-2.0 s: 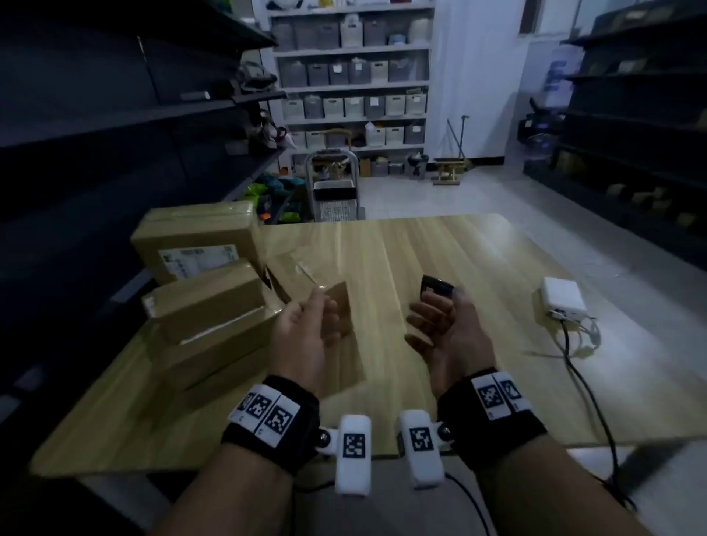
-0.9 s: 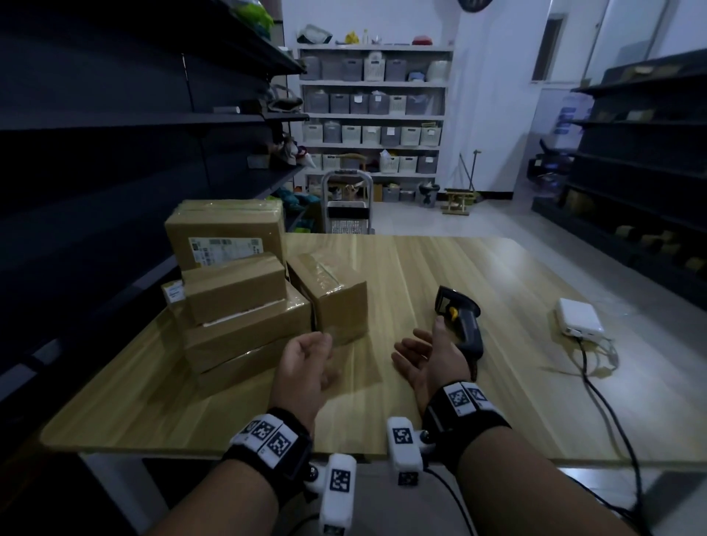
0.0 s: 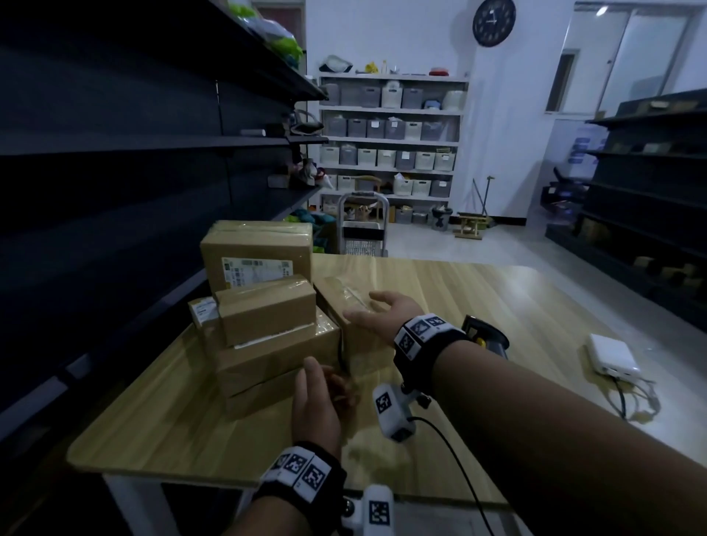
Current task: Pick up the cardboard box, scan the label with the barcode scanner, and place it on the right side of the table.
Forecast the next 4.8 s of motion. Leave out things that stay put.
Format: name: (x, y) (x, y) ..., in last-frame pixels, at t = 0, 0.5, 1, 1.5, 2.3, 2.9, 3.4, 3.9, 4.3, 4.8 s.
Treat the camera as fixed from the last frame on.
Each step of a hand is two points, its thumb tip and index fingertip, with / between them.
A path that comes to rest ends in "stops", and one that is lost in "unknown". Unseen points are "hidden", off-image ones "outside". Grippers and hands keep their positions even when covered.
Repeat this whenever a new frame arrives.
medium taped cardboard box: (351, 320) (374, 323) (421, 328) (430, 315) (400, 309) (395, 303) (396, 298) (400, 298) (399, 297) (405, 296)
black barcode scanner: (486, 337) (486, 337) (486, 337) (486, 337) (485, 355) (484, 321) (492, 311) (482, 317) (478, 320) (477, 320)
left hand: (304, 356)/(336, 370) (315, 353)/(342, 372) (396, 342)/(389, 365) (410, 305)/(412, 314) (379, 301)/(387, 307) (381, 302)/(363, 304) (389, 299)/(356, 291) (391, 304)/(360, 283) (390, 304)/(358, 284) (404, 304)/(368, 281)
right hand: (344, 312)/(371, 293) (381, 316)/(408, 309) (464, 340)/(463, 348) (480, 318)/(471, 334) (472, 345)/(491, 359) (485, 313)/(462, 316) (490, 298)/(463, 300) (474, 303)/(459, 312) (468, 308)/(458, 316) (465, 314)/(462, 321)

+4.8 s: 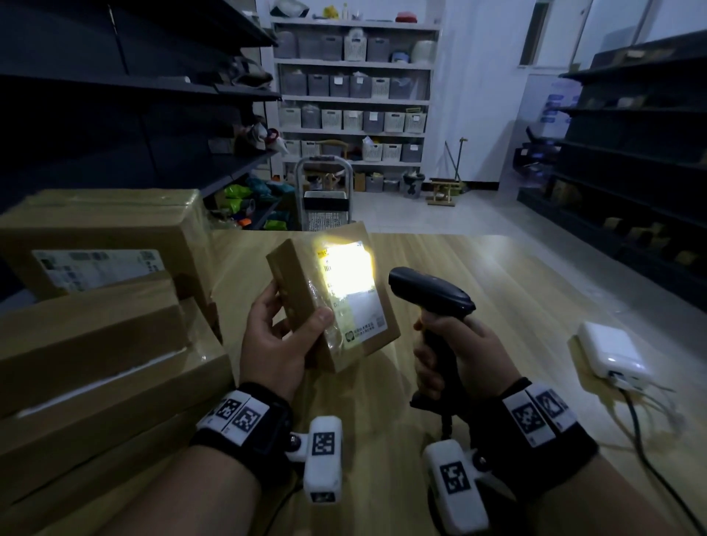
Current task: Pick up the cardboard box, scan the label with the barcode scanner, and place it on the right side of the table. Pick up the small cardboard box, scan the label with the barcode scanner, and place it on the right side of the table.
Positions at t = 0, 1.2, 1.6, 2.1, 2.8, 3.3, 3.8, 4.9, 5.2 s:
medium taped cardboard box: (333, 296) (328, 295) (347, 304) (372, 320) (429, 296) (421, 290) stops
black barcode scanner: (439, 328) (449, 324) (454, 326) (466, 323) (508, 324) (402, 317) (311, 331) (441, 359) (447, 373)
small flat cardboard box: (91, 341) (91, 341) (91, 341) (91, 341) (91, 341) (91, 341) (118, 330) (339, 355) (341, 373)
left hand: (333, 308)/(282, 274) (316, 303)/(272, 278) (321, 302)/(303, 297) (334, 311)/(330, 305) (401, 287)/(389, 288) (245, 262)/(228, 242) (97, 333)/(76, 278) (294, 355)/(309, 353) (325, 380)/(336, 376)
right hand: (420, 320)/(417, 329) (432, 306)/(414, 313) (442, 301)/(422, 312) (456, 292)/(433, 307) (510, 292)/(487, 302) (392, 283)/(368, 297) (278, 293)/(259, 310) (425, 323)/(410, 325) (427, 343)/(414, 347)

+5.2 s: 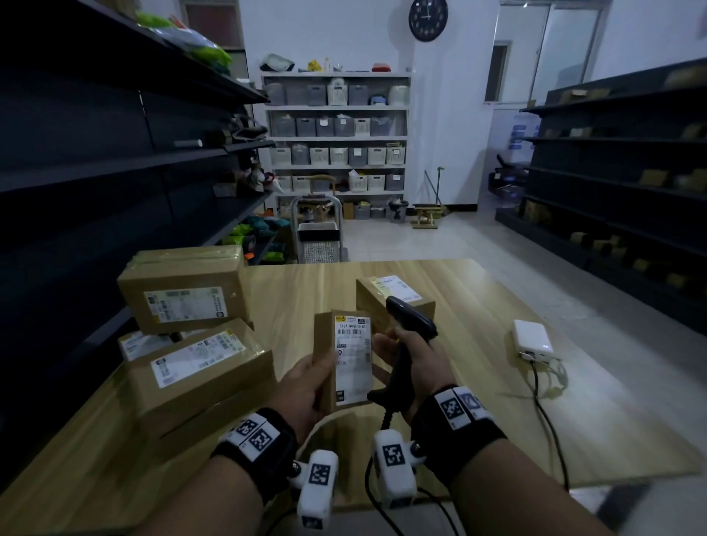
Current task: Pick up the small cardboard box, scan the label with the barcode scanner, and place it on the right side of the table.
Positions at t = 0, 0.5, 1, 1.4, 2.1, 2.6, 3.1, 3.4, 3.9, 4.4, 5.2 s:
black barcode scanner: (405, 348) (401, 350) (380, 344) (376, 345) (375, 348) (378, 346) (377, 347) (378, 348) (397, 371) (407, 366) (379, 351)
small flat cardboard box: (344, 359) (331, 353) (335, 356) (337, 355) (338, 355) (336, 355) (338, 355) (337, 355) (330, 354) (348, 361) (340, 354)
left hand: (335, 359)/(340, 359) (334, 367)/(330, 363) (332, 372)/(329, 367) (329, 368)/(326, 361) (328, 370)/(324, 362) (327, 369)/(322, 360) (328, 369)/(323, 362) (328, 369)/(323, 361) (324, 369)/(310, 351) (323, 362)/(303, 348) (319, 367)/(311, 362)
right hand: (392, 330)/(387, 335) (383, 344)/(389, 352) (365, 350)/(368, 358) (361, 356)/(363, 364) (359, 358)/(363, 367) (361, 356)/(363, 364) (361, 358)/(363, 366) (363, 360)/(365, 367) (373, 354)/(378, 355) (386, 353)/(389, 352) (365, 362)/(366, 360)

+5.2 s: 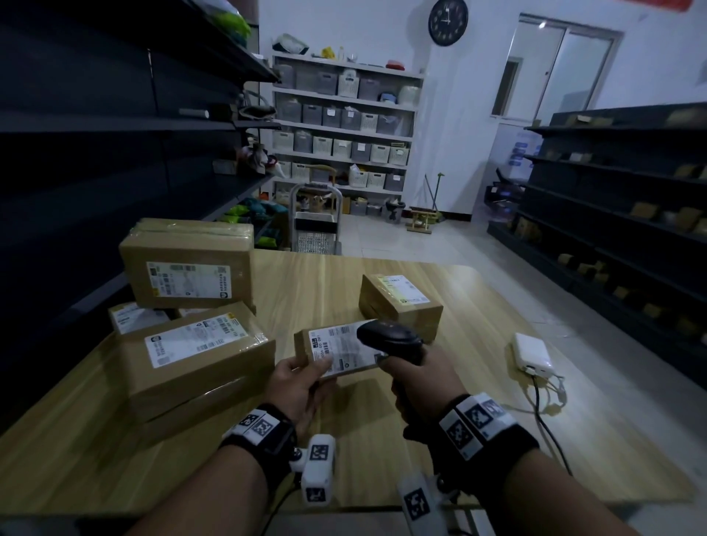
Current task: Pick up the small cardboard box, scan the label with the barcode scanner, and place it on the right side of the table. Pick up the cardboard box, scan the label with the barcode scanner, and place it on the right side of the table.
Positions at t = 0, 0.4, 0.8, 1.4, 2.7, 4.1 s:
black barcode scanner: (395, 351) (392, 355) (393, 357) (412, 355) (465, 387) (457, 384)
small flat cardboard box: (338, 349) (339, 350) (339, 349) (340, 348) (356, 350) (409, 285)
left hand: (326, 361)/(315, 355) (326, 362)/(319, 355) (327, 361)/(317, 355) (323, 353)/(312, 346) (340, 361)/(323, 348) (324, 288)/(321, 296)
right hand: (381, 362)/(380, 360) (377, 370)/(375, 368) (378, 369)/(378, 367) (397, 366)/(395, 362) (464, 357)/(443, 367) (452, 361)/(441, 368)

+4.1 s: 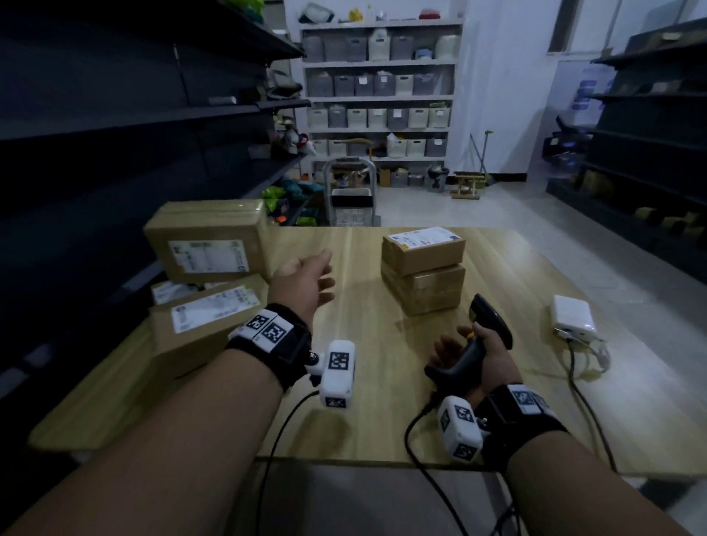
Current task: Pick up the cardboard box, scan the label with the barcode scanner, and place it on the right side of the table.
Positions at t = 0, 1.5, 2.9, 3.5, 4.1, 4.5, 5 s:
black barcode scanner: (475, 348) (404, 320) (378, 289) (372, 282) (377, 282) (377, 285) (368, 273)
long cardboard box with label: (208, 320) (323, 335) (309, 283) stops
left hand: (326, 255)/(324, 263) (297, 318)/(297, 330) (308, 324)/(280, 306) stops
right hand: (469, 325)/(457, 333) (381, 314)/(378, 325) (364, 300)/(367, 307) (357, 293)/(358, 298) (360, 293)/(366, 300) (361, 299)/(367, 306) (352, 286)/(357, 293)

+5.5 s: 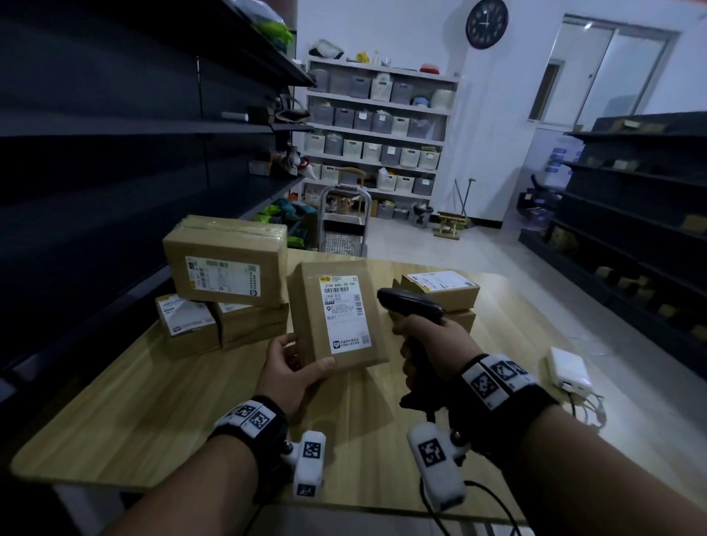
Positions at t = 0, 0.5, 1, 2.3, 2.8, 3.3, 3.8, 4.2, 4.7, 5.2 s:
black barcode scanner: (415, 334) (480, 392) (554, 411) (527, 399) (410, 320) (330, 281) (320, 286) (385, 321) (430, 356) (406, 357)
long cardboard box with label: (339, 317) (362, 326) (465, 364) (479, 356) stops
large taped cardboard box: (226, 262) (226, 262) (226, 262) (226, 262) (226, 262) (231, 263) (245, 271) (303, 286) (338, 336) (324, 334)
left hand: (332, 360)/(300, 336) (337, 360)/(320, 342) (421, 385)/(406, 371) (403, 321)/(382, 308) (260, 260)/(253, 258) (180, 227)/(158, 247) (188, 257)/(187, 247) (259, 296)/(248, 246) (302, 353)/(276, 335) (289, 358)/(264, 344)
right hand: (395, 333)/(396, 336) (472, 363)/(457, 372) (537, 381)/(529, 387) (515, 368)/(511, 375) (392, 295)/(389, 306) (312, 256)/(316, 263) (304, 260)/(308, 265) (376, 292)/(370, 296) (419, 327)/(411, 336) (388, 342)/(391, 349)

